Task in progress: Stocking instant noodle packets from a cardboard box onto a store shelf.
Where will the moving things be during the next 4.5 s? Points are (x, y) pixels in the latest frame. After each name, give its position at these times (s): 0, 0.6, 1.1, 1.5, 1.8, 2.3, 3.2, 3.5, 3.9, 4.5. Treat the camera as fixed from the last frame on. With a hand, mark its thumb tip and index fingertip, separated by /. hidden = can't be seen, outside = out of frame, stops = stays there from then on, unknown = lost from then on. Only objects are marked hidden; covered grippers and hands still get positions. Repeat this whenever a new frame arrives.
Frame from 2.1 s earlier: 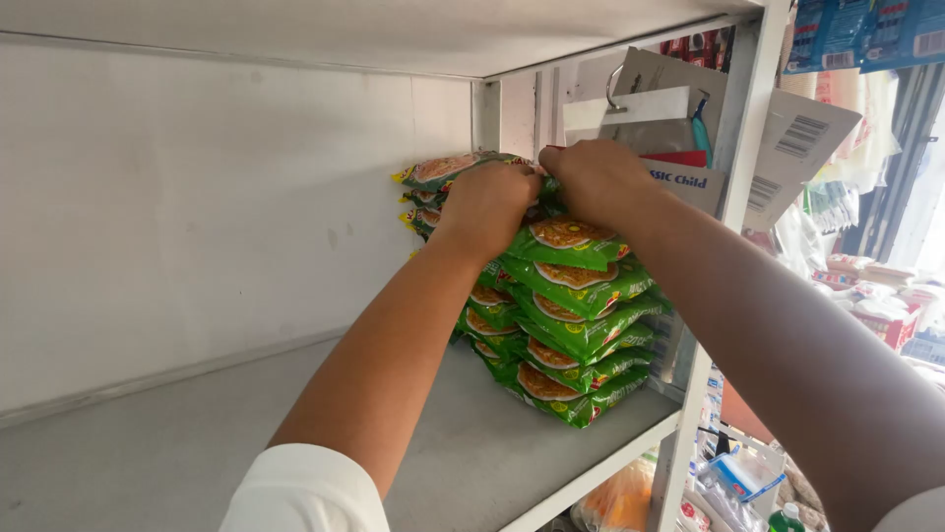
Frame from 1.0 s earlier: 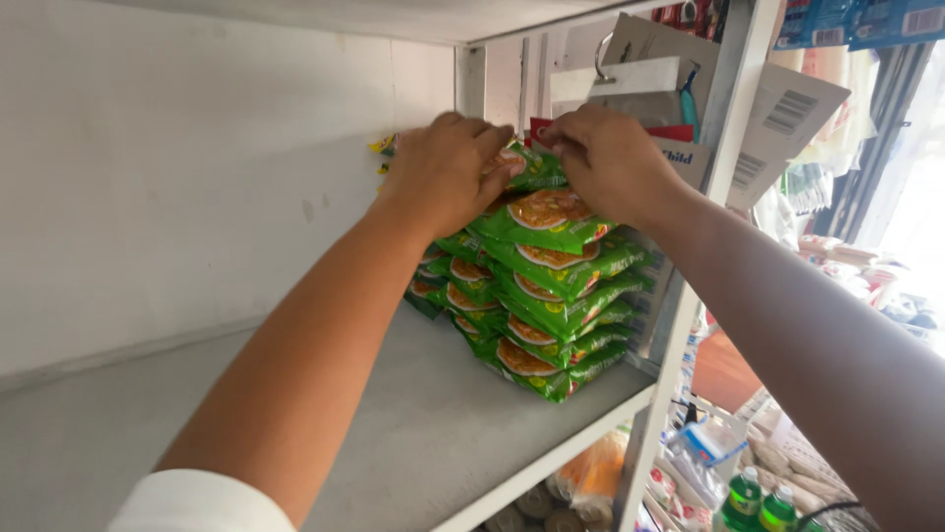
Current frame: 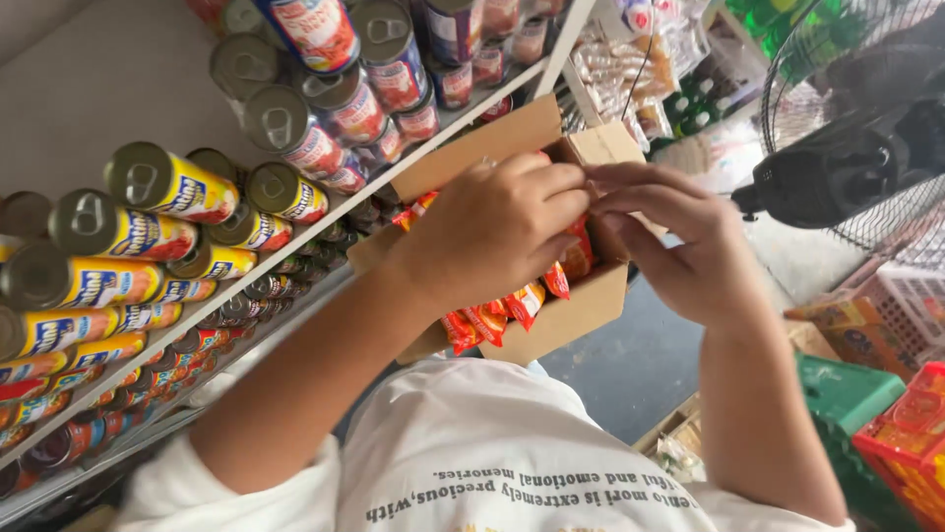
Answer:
green noodle packet: hidden hidden (539, 173) (539, 173) (540, 178) (579, 160) (555, 237) (565, 250) (544, 207) (565, 198)
left hand: (571, 241)/(579, 207) (518, 233)/(525, 210) (532, 219)/(548, 174) (520, 247)/(530, 206) (515, 251)/(529, 212) (537, 217)/(534, 162) (491, 158)/(514, 153) (535, 263)/(549, 217) (530, 182)/(543, 171) (533, 172)/(550, 173)
right hand: (611, 216)/(599, 204) (542, 185)/(569, 164) (540, 214)/(538, 197) (541, 205)/(540, 198) (543, 216)/(547, 205) (582, 186)/(590, 170) (621, 198)/(607, 199) (565, 222)/(541, 213) (585, 272)/(617, 208) (671, 222)/(669, 175)

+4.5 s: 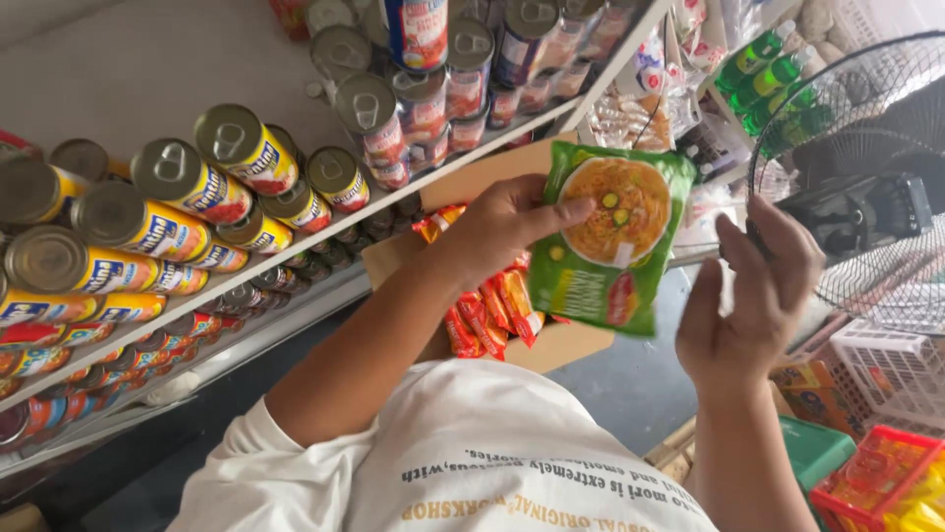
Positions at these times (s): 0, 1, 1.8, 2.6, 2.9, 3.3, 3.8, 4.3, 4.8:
right hand: (700, 269)/(708, 228) (939, 311)/outside unknown

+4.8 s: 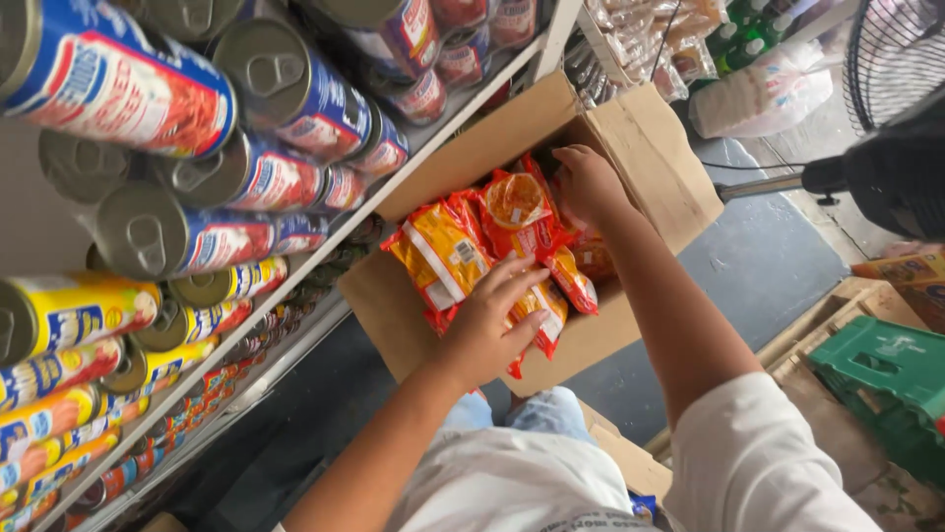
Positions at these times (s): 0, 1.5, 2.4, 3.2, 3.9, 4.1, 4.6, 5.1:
green noodle packet: hidden (596, 186) (590, 288) (526, 343) (519, 275) (536, 317) outside hidden
left hand: (544, 313)/(546, 269) (556, 195)/(591, 163) (503, 265)/(514, 272) (517, 305)/(529, 291) (447, 243)/(467, 237) (449, 267)/(473, 260) unknown
right hand: (565, 165)/(553, 148) (601, 218)/(593, 198) (650, 202)/(628, 194) (653, 236)/(580, 244) (625, 388)/(661, 321) (549, 408)/(555, 383) outside unknown

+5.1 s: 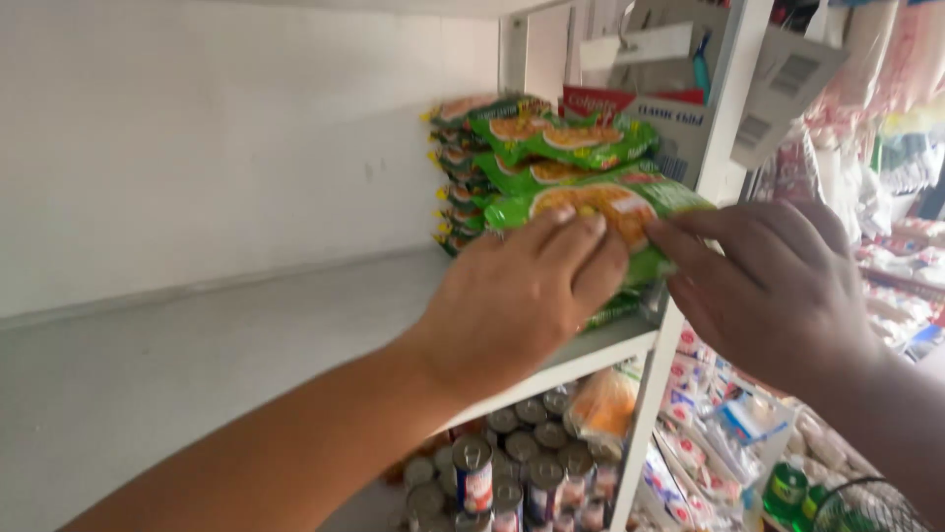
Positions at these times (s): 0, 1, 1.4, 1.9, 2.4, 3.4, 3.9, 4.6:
green noodle packet: (605, 219) (547, 100) (545, 106) (561, 104) hidden hidden hidden hidden
left hand: (587, 286)/(612, 236) (514, 112)/(531, 92) (505, 128)/(525, 101) (523, 137)/(550, 65) (630, 262)/(669, 228) outside outside outside
right hand: (674, 275)/(658, 230) (573, 93)/(563, 79) (589, 102)/(568, 99) (589, 79)/(566, 66) (715, 242)/(670, 222) outside outside outside

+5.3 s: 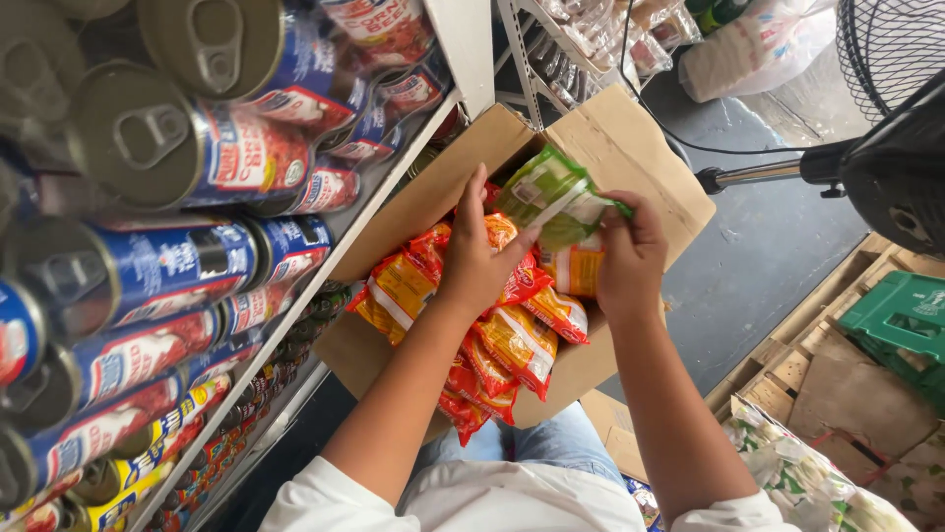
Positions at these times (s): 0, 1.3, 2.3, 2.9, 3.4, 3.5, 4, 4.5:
green noodle packet: (558, 199) (504, 343) (510, 349) (482, 368) outside outside hidden hidden
left hand: (534, 232)/(481, 167) (451, 330)/(469, 315) (412, 333)/(436, 317) (367, 332)/(398, 317) outside outside unknown
right hand: (610, 211)/(604, 199) (538, 402)/(581, 322) (612, 330)/(576, 306) (551, 506)/(658, 430) outside outside unknown

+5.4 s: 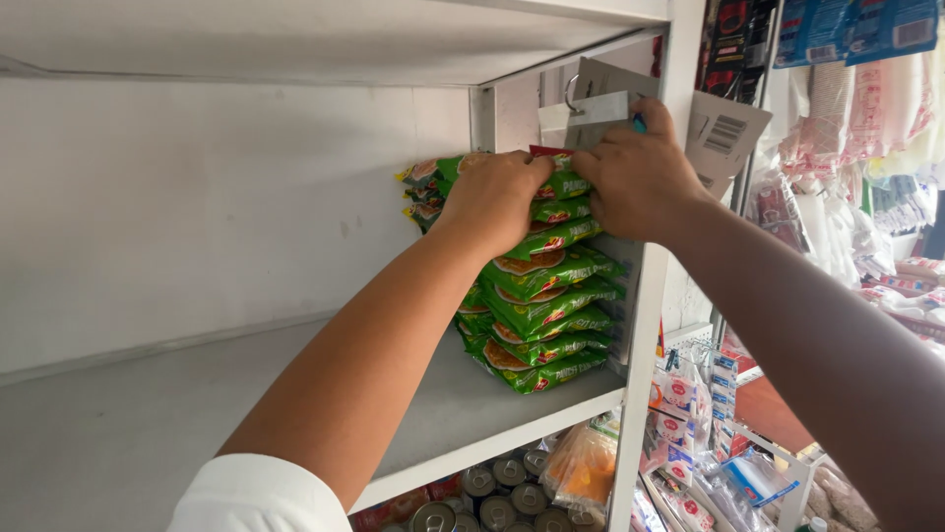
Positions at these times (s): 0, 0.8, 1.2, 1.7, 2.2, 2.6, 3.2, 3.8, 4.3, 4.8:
left hand: (523, 196)/(541, 174) (543, 220)/(554, 162) (550, 255)/(568, 172) outside/(612, 502) outside outside outside outside outside outside
right hand: (600, 200)/(588, 167) (595, 214)/(575, 157) (612, 233)/(588, 174) (624, 505)/(619, 449) outside outside outside outside outside outside

